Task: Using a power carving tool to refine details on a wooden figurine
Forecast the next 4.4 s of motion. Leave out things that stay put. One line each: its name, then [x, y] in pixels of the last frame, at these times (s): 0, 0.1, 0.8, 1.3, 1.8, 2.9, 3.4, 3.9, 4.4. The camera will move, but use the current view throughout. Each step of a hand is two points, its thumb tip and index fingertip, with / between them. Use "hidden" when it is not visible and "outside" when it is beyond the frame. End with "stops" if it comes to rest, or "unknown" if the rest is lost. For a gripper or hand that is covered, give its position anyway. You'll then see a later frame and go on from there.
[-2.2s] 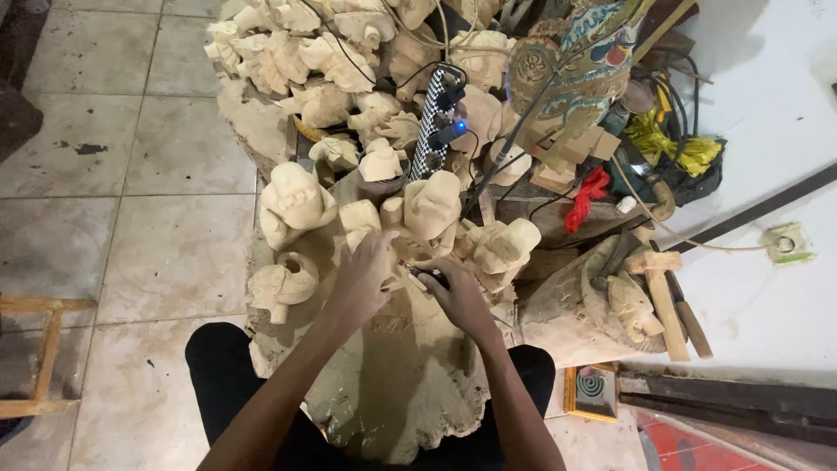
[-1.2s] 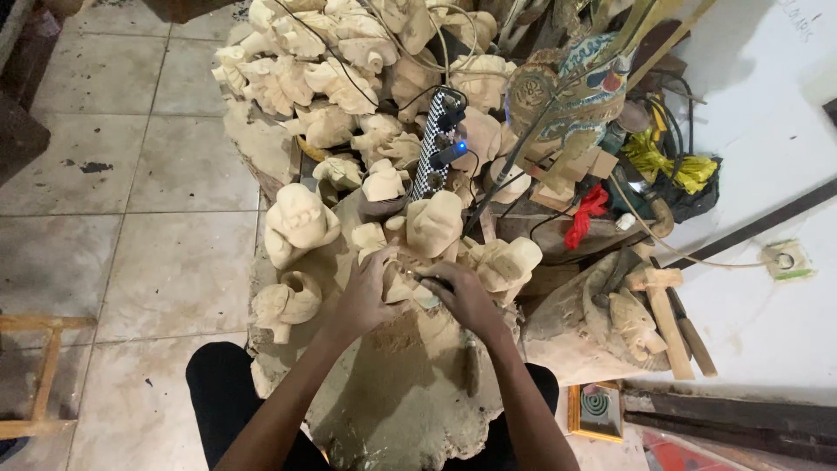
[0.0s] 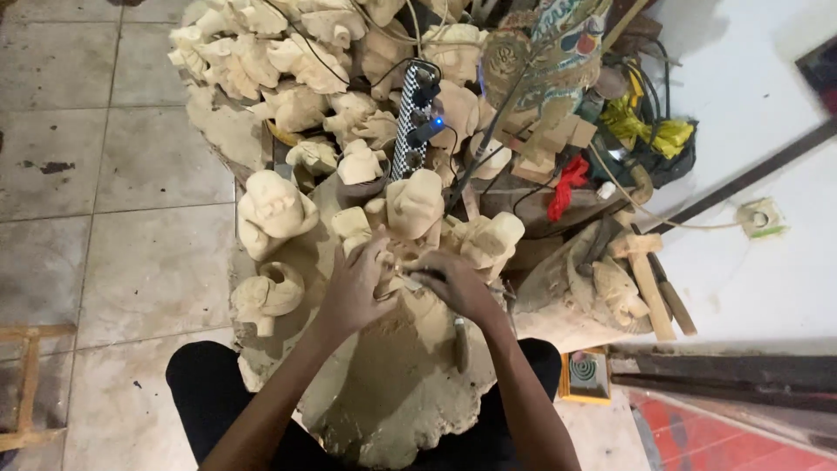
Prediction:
left hand: [401, 297]/[387, 241] [403, 300]/[392, 244] [415, 305]/[402, 246] [416, 300]/[398, 242] [409, 299]/[385, 249] [389, 303]/[391, 247] [368, 291]/[378, 251] [397, 292]/[386, 244] [397, 295]/[389, 247]

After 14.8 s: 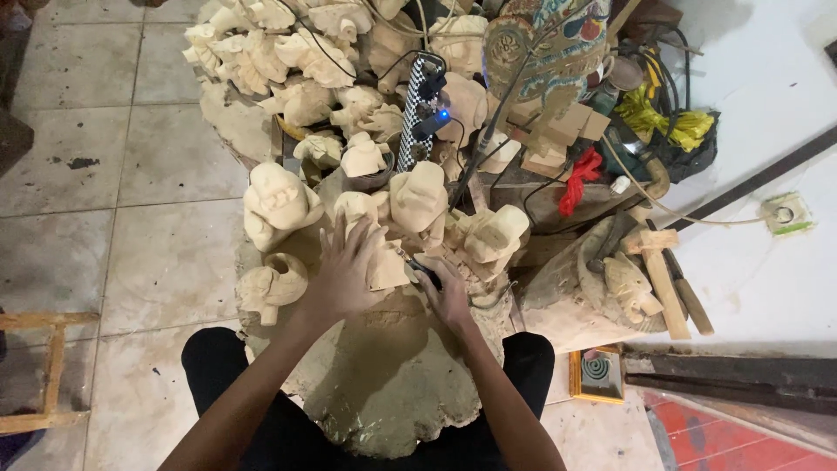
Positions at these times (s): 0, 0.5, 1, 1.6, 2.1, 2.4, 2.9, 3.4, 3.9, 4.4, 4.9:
left hand: [387, 296]/[387, 230] [388, 289]/[381, 222] [381, 259]/[382, 229] [386, 236]/[350, 197] [399, 250]/[349, 185] [394, 238]/[356, 193] [381, 220]/[356, 190] [385, 223]/[356, 188] stops

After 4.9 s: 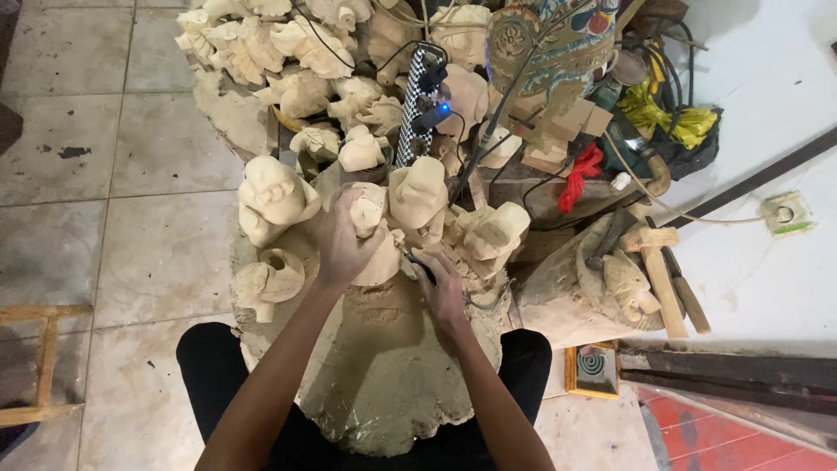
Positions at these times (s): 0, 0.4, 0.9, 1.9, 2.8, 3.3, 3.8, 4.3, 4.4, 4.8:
left hand: [386, 222]/[360, 186] [384, 224]/[360, 190] [387, 227]/[364, 191] [377, 239]/[361, 213] [375, 235]/[362, 207] [379, 235]/[361, 205] [382, 233]/[361, 203] [386, 234]/[361, 205] [381, 234]/[361, 204] [379, 235]/[361, 204]

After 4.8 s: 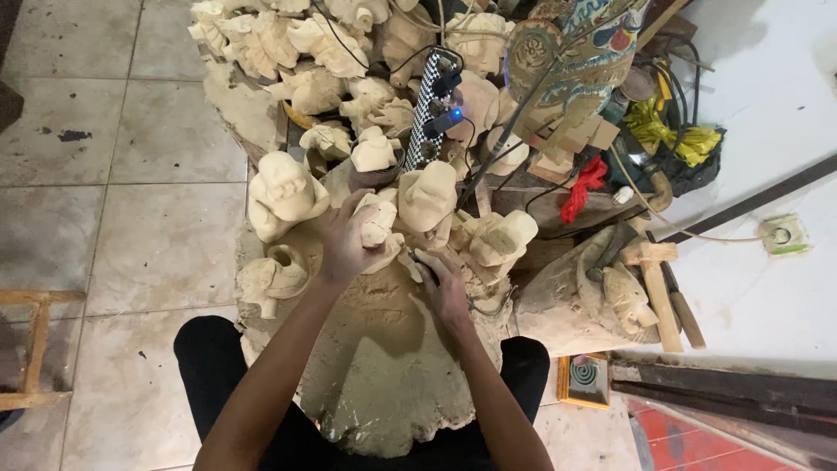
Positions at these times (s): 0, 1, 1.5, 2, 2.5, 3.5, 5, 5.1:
left hand: [391, 237]/[376, 205] [391, 238]/[378, 206] [392, 237]/[377, 206] [391, 239]/[375, 206] [394, 220]/[380, 197] [396, 210]/[387, 188] stops

